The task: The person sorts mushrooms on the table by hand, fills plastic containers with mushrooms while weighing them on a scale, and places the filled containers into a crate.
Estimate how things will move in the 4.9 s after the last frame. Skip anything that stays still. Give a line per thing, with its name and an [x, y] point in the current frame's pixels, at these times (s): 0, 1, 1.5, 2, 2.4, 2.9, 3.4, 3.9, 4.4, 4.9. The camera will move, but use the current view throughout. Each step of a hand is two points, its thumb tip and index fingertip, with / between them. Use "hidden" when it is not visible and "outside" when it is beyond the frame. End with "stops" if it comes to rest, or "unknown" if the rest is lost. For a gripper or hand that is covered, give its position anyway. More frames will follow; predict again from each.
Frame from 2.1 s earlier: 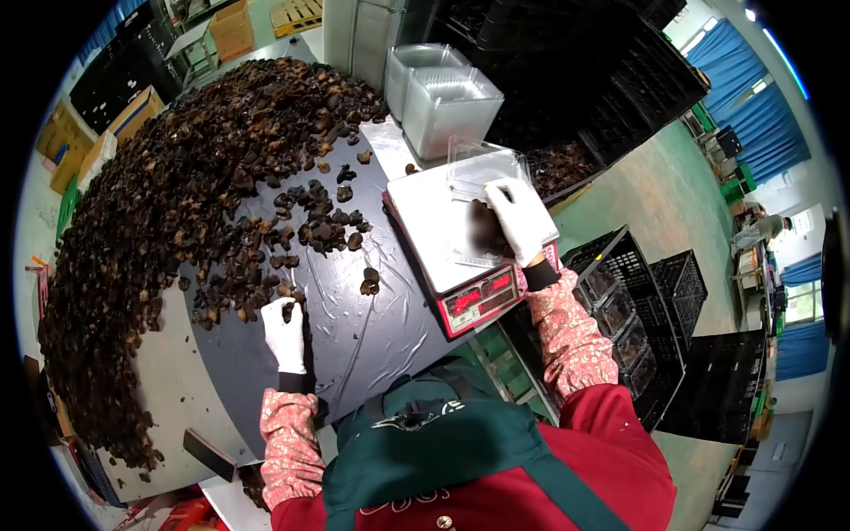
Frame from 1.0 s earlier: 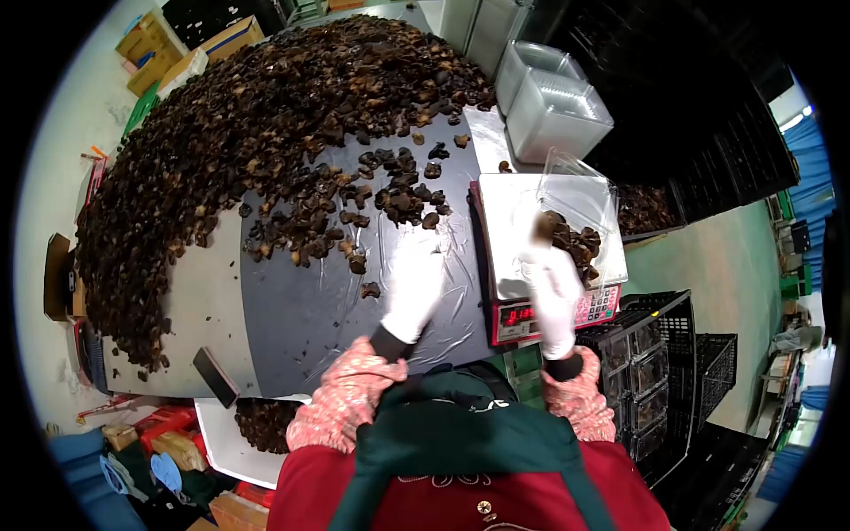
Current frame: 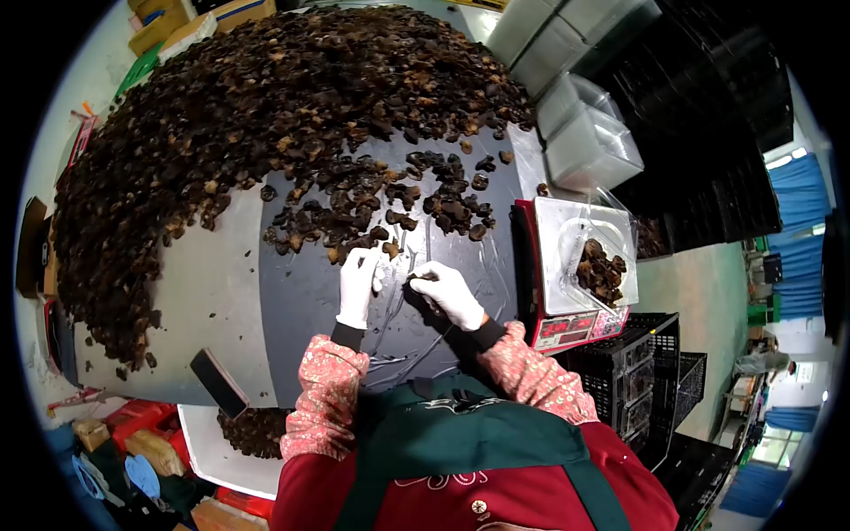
handful of dark mushrooms: hidden hidden hidden hidden hidden hidden hidden hidden [331, 310] [355, 325]
handful of dark mushrooms: hidden hidden hidden [377, 238] [368, 259] [364, 265] [361, 264] [346, 247] [459, 286] [431, 253]
left hand: [375, 252]/[377, 260] [265, 437]/[257, 437] [356, 259]/[343, 243] [334, 274]/[327, 267] [339, 246]/[328, 234] [310, 272]/[310, 251] [333, 278]/[322, 273] [318, 267]/[318, 263] [319, 291]/[329, 290] [363, 282]/[354, 265]
right hand: [412, 284]/[413, 281] [404, 237]/[404, 214] [408, 267]/[407, 254] [377, 230]/[374, 204] [382, 240]/[376, 234] [383, 253]/[384, 251] [369, 264]/[370, 256] [351, 241]/[350, 236] [461, 261]/[458, 277] [428, 260]/[438, 242]

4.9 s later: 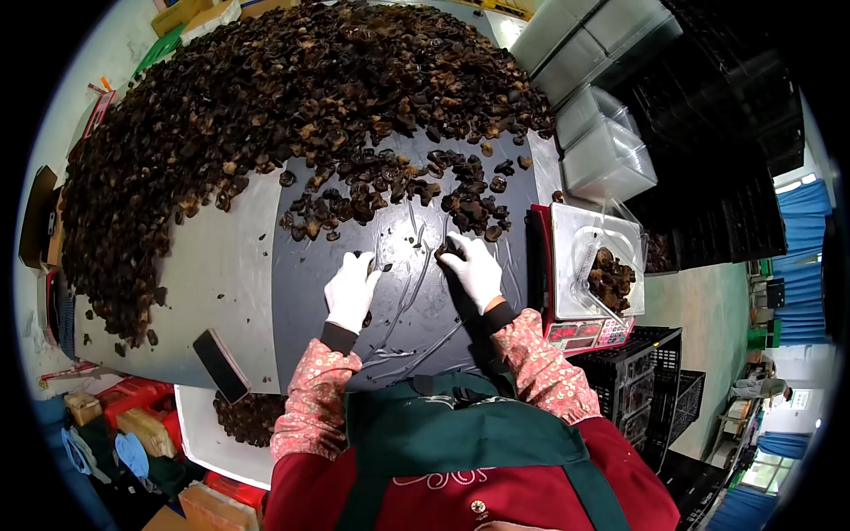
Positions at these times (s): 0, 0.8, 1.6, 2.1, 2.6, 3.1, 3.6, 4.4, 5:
handful of dark mushrooms: [367, 316] [330, 325] [362, 316] [472, 317] [594, 305] [527, 317] [480, 338] hidden hidden
handful of dark mushrooms: [448, 250] [466, 254] [582, 300] [654, 289] hidden hidden hidden hidden hidden
left hand: [378, 273]/[370, 256] [329, 314]/[327, 293] [366, 317]/[356, 312] [482, 297]/[479, 293] [606, 286]/[603, 283] [528, 297]/[534, 296] [484, 320]/[485, 324] [647, 297]/[656, 285] [493, 321]/[495, 314]
right hand: [445, 256]/[455, 239] [459, 254]/[469, 252] [588, 293]/[579, 286] [661, 285]/[659, 276] [640, 287]/[643, 273] [609, 319]/[611, 305] [488, 328]/[487, 314] [635, 333]/[634, 329] [523, 332]/[524, 308]

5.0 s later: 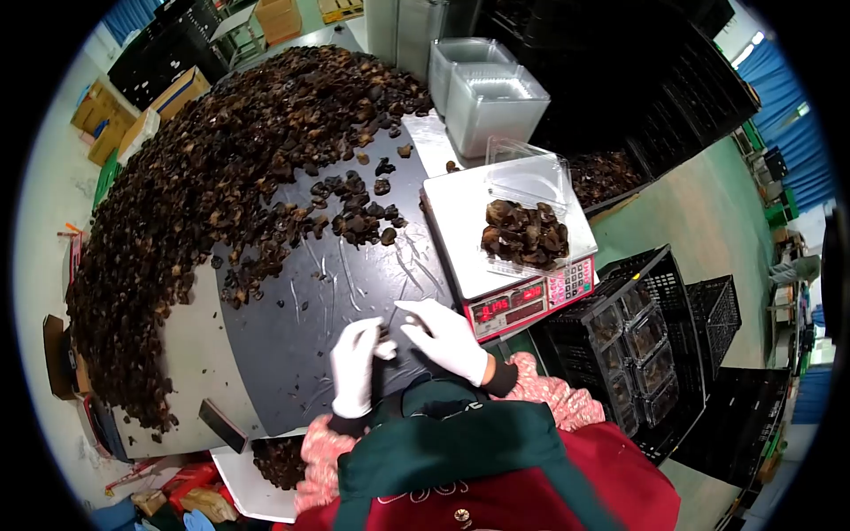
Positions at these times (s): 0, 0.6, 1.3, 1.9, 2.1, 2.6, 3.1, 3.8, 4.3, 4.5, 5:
handful of dark mushrooms: hidden hidden hidden [339, 299] [363, 288] [375, 306] [374, 308] [395, 310] hidden hidden hidden
left hand: [374, 330]/[379, 321] [250, 430]/[248, 422] [318, 296]/[308, 294] [274, 335]/[287, 340] [319, 337]/[321, 333] [308, 336]/[308, 327] [310, 317]/[308, 314] [329, 296]/[324, 300] [364, 280]/[355, 265] [428, 267]/[429, 255] [481, 251]/[487, 256]
right hand: [407, 331]/[403, 306] [318, 276]/[314, 247] [338, 264]/[337, 258] [337, 291]/[343, 284] [366, 285]/[362, 281] [387, 300]/[372, 283] [373, 304]/[373, 305] [391, 308]/[388, 299] [476, 274]/[475, 256] [599, 192]/[599, 186] [605, 212]/[589, 208]

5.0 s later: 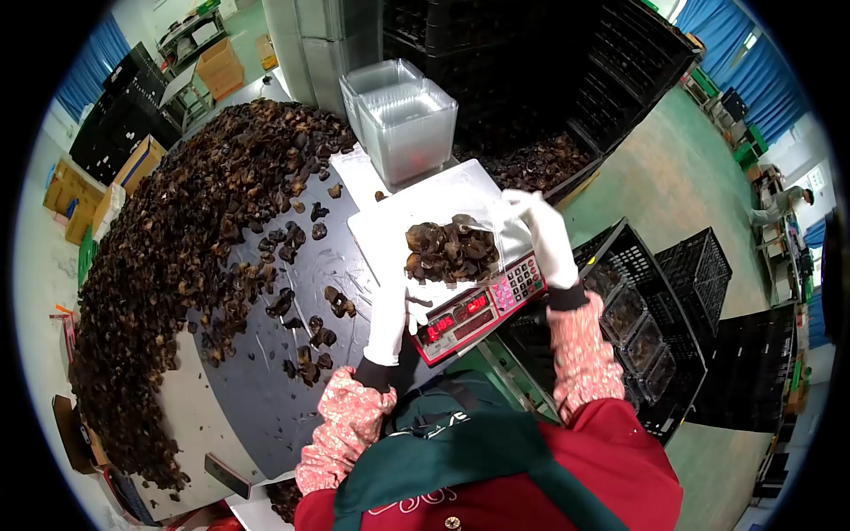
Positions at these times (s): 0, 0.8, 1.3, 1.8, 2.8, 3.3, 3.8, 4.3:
clear plastic clamshell container: [453, 246] [538, 259] [610, 354] hidden hidden hidden hidden hidden
clear plastic clamshell container: hidden hidden hidden hidden [390, 113] [435, 206] [418, 243] [418, 243]
left hand: [404, 277]/[416, 280] [486, 309]/[476, 276] [466, 368]/[475, 351] [290, 381]/[292, 376] [284, 351]/[278, 342] [314, 329]/[311, 327] [254, 435]/[253, 434] [260, 514]/[255, 517]
right hand: [524, 207]/[507, 207] [581, 301]/[566, 291] [632, 345]/[621, 342] [578, 251]/[573, 247] [405, 101]/[407, 102] [448, 232]/[445, 227] [328, 326]/[312, 306] [351, 309]/[337, 296]

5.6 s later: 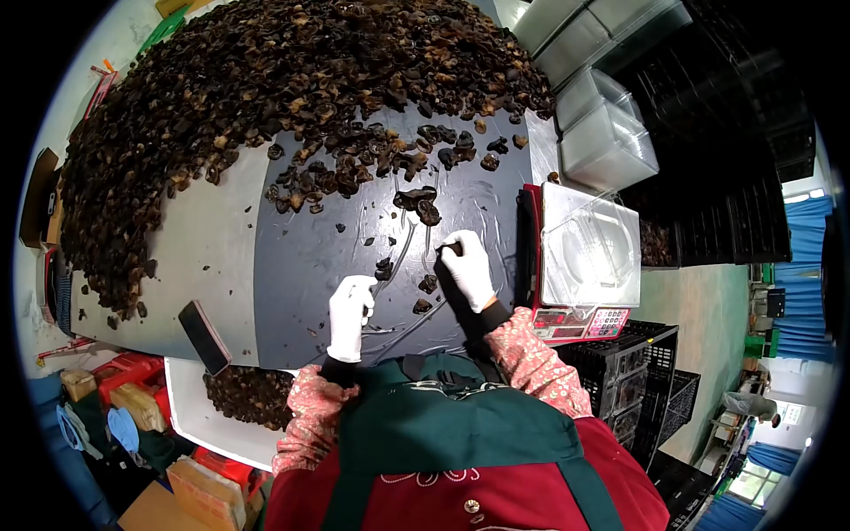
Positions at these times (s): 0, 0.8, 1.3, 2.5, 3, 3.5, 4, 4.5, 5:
handful of dark mushrooms: [449, 251] [436, 277] [578, 265] [593, 272] stops
handful of dark mushrooms: hidden hidden hidden hidden [447, 146] [458, 159] [480, 217] [451, 225] [627, 259]
handful of dark mushrooms: hidden hidden hidden hidden [426, 208] [426, 208] [426, 208] [435, 211] [564, 234]
left hand: [368, 286]/[375, 283] [382, 269]/[373, 255] [483, 234]/[483, 224] [365, 181]/[368, 174] [398, 193]/[403, 176] [406, 167]/[409, 161] [426, 155]/[422, 151] [432, 205]/[434, 192] [560, 230]/[565, 217]
right hand: [444, 252]/[446, 242] [429, 270]/[431, 269] [585, 262]/[591, 249] [397, 167]/[402, 143] [455, 140]/[452, 130] [455, 155]/[457, 148] [490, 191]/[486, 196] [454, 224]/[456, 212] [626, 258]/[628, 248]

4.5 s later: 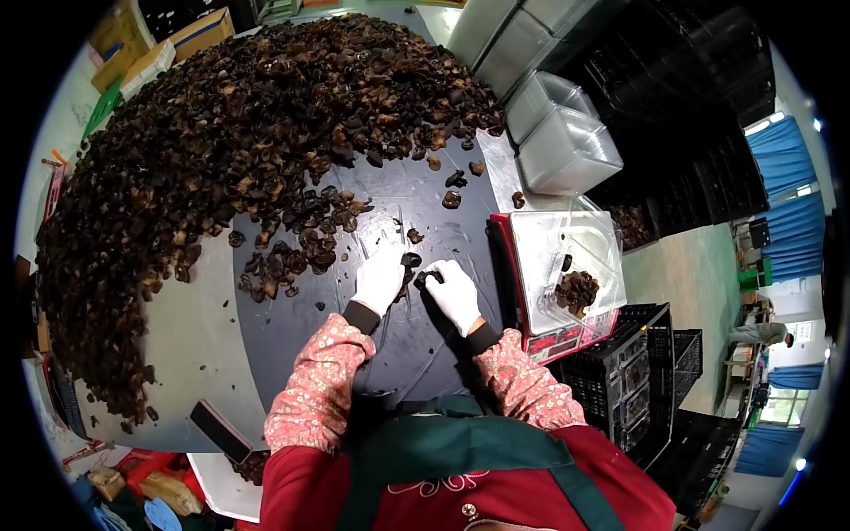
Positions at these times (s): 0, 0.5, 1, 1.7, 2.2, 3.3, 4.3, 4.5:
handful of dark mushrooms: [426, 279] [607, 273] hidden hidden hidden hidden hidden hidden
handful of dark mushrooms: [408, 268] [541, 274] hidden hidden hidden hidden hidden hidden
left hand: [403, 263]/[402, 250] [536, 273]/[539, 256] [570, 296]/[578, 260] [391, 292]/[387, 286] [357, 265]/[369, 270] [350, 251]/[359, 242] [428, 269]/[418, 256] [411, 300]/[397, 283]
right hand: [430, 278]/[429, 264] [606, 272]/[606, 261] [623, 284]/[621, 271] [402, 252]/[402, 244] [441, 173]/[449, 167] [405, 228]/[413, 205] [598, 261]/[599, 260] [588, 264]/[590, 259]

